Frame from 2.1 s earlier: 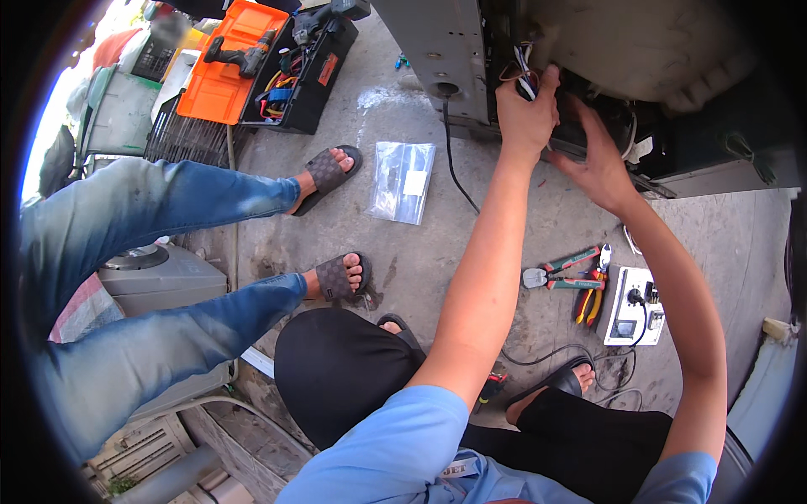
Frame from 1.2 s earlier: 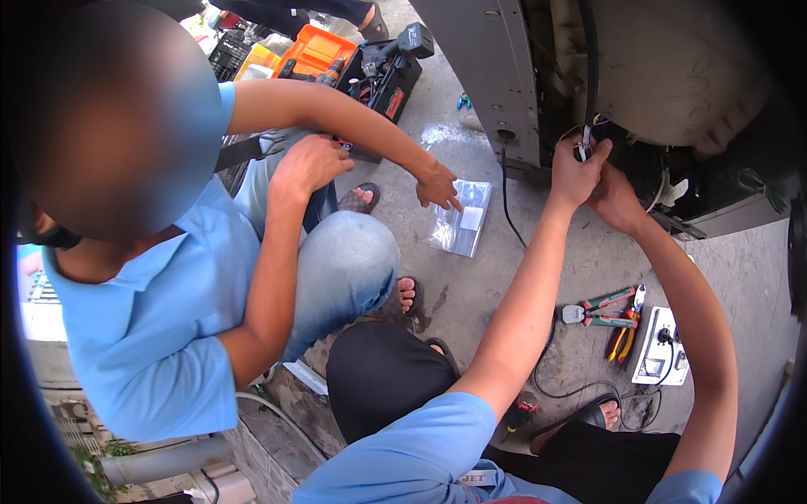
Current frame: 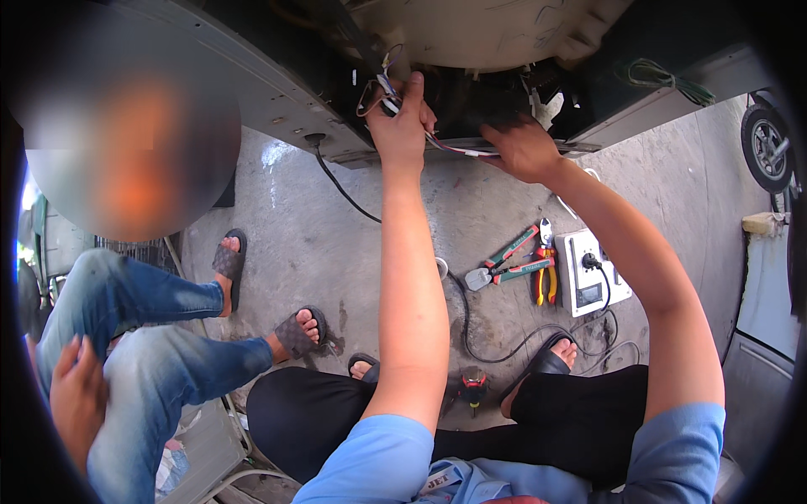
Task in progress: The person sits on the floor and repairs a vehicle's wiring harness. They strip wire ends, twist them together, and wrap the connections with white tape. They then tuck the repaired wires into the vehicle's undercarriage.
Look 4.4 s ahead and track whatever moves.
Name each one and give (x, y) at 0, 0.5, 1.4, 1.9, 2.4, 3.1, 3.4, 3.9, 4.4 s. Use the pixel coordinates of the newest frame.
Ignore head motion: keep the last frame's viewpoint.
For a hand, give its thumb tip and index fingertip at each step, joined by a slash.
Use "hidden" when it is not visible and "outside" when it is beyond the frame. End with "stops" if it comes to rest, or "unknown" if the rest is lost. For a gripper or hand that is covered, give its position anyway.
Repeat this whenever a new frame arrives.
bundle of wires: (390, 97) (377, 104) (403, 99) (382, 106) (387, 104) (420, 107) stops
left hand: (419, 75)/(409, 98) (418, 80)/(406, 97) (420, 77)/(431, 100) (404, 85)/(407, 114) (420, 84)/(419, 110) (438, 91)/(435, 114) stops
right hand: (488, 159)/(486, 131) (489, 157)/(487, 129) (497, 156)/(489, 130) (483, 155)/(489, 135) (490, 151)/(493, 133) (502, 149)/(503, 130) stops

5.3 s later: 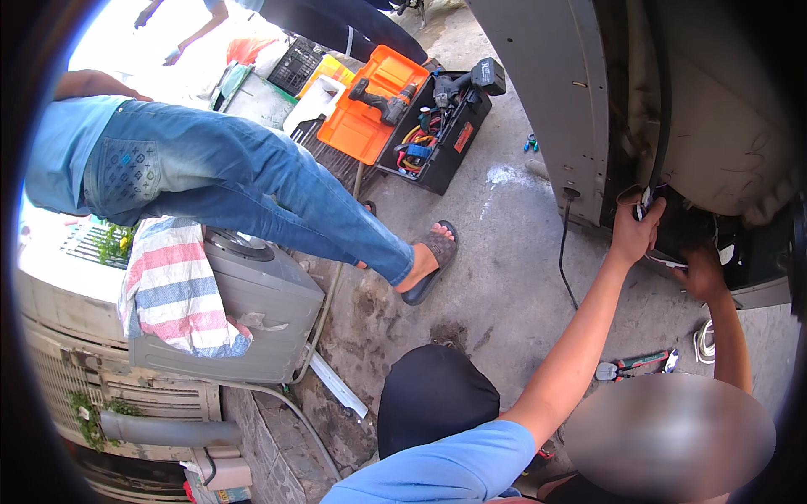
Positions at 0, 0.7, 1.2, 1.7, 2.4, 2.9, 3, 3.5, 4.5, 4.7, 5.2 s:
bundle of wires: (643, 204) (632, 191) (638, 205) (635, 204) (639, 203) (643, 203) (630, 204) (604, 188) (627, 195) (623, 196) (624, 205)
left hand: (662, 199)/(651, 215) (651, 185)/(643, 212) (656, 204)/(645, 215) (654, 203)/(643, 213) (658, 199)/(647, 214) (660, 201)/(650, 212) (653, 200)/(643, 210) (627, 189)/(614, 210) (648, 195)/(635, 207) stops
right hand: (676, 272)/(683, 251) (671, 268)/(680, 257) (676, 272)/(680, 249) (674, 269)/(679, 248) (677, 272)/(682, 250) (677, 271)/(683, 248) (673, 273)/(678, 250) (647, 263)/(661, 254) (663, 268)/(672, 256) stops

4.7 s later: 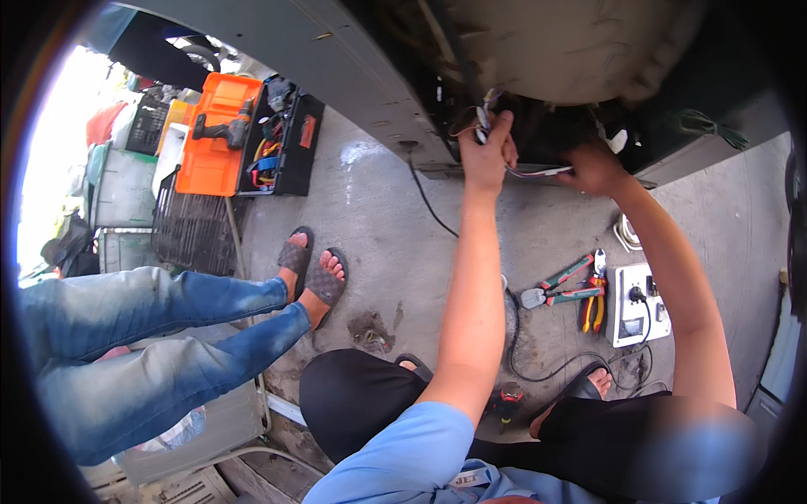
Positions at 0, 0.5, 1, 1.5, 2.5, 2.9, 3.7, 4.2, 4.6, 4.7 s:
bundle of wires: (484, 123) (489, 132) (493, 123) (488, 121) (477, 118) (490, 122) (481, 122) (464, 126) (466, 118) (464, 118)
clear plastic bag: hidden (120, 327) (120, 327) (137, 223) (526, 130) (544, 146) (545, 158) (560, 142) (554, 135) (548, 138)
left hand: (511, 116)/(499, 133) (513, 115)/(502, 134) (513, 114)/(503, 126) (520, 120)/(515, 123) (508, 120)/(505, 113) (525, 130)/(519, 130) (518, 125)/(517, 126) (496, 112)/(495, 117) (495, 107)/(492, 113) (494, 105)/(490, 110)
right hand: (564, 182)/(567, 167) (564, 180)/(569, 161) (582, 182)/(578, 155) (77, 206)/(103, 171) (554, 151)/(565, 189) (552, 129)/(566, 108) (562, 121)/(560, 121) (629, 115)/(626, 114) (567, 189)/(565, 164) (573, 189)/(572, 168)

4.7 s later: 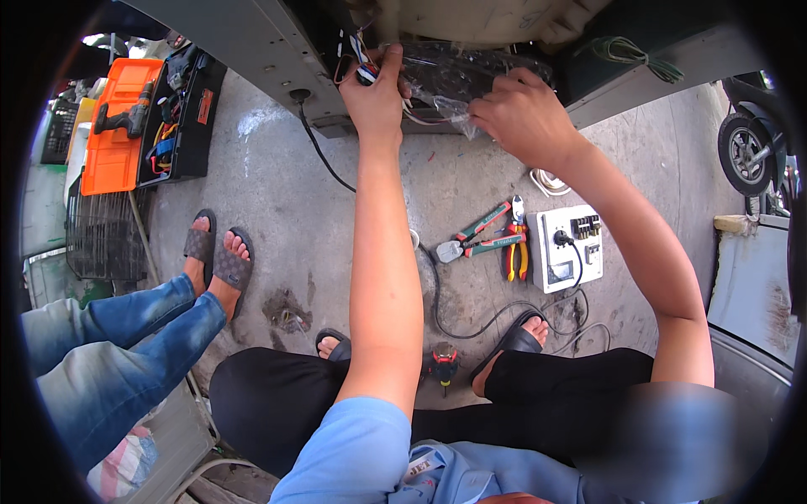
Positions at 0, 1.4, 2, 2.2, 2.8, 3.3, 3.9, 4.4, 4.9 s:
bundle of wires: (363, 63) (352, 68) (363, 76) (368, 71) (370, 81) (380, 71) (392, 71) (420, 72) (424, 64)
clear plastic bag: (456, 83) (475, 80) (494, 141) (455, 114) (439, 77) (412, 78) (400, 70) stops
left hand: (397, 47)/(392, 54) (384, 53)/(384, 55) (353, 67)/(381, 60) (327, 65)/(376, 57) (370, 82)/(373, 59) (382, 83)/(383, 58) (375, 76)/(374, 64) (383, 86)/(340, 60) (354, 77)/(356, 86)
right hand: (486, 130)/(485, 109) (556, 16)/(547, 33) (489, 99)/(481, 88) (456, 48)/(451, 51) (445, 14)/outside (381, 110)/(401, 39) (372, 96)/(374, 61) (389, 48)/(389, 48) (399, 45)/(396, 42)

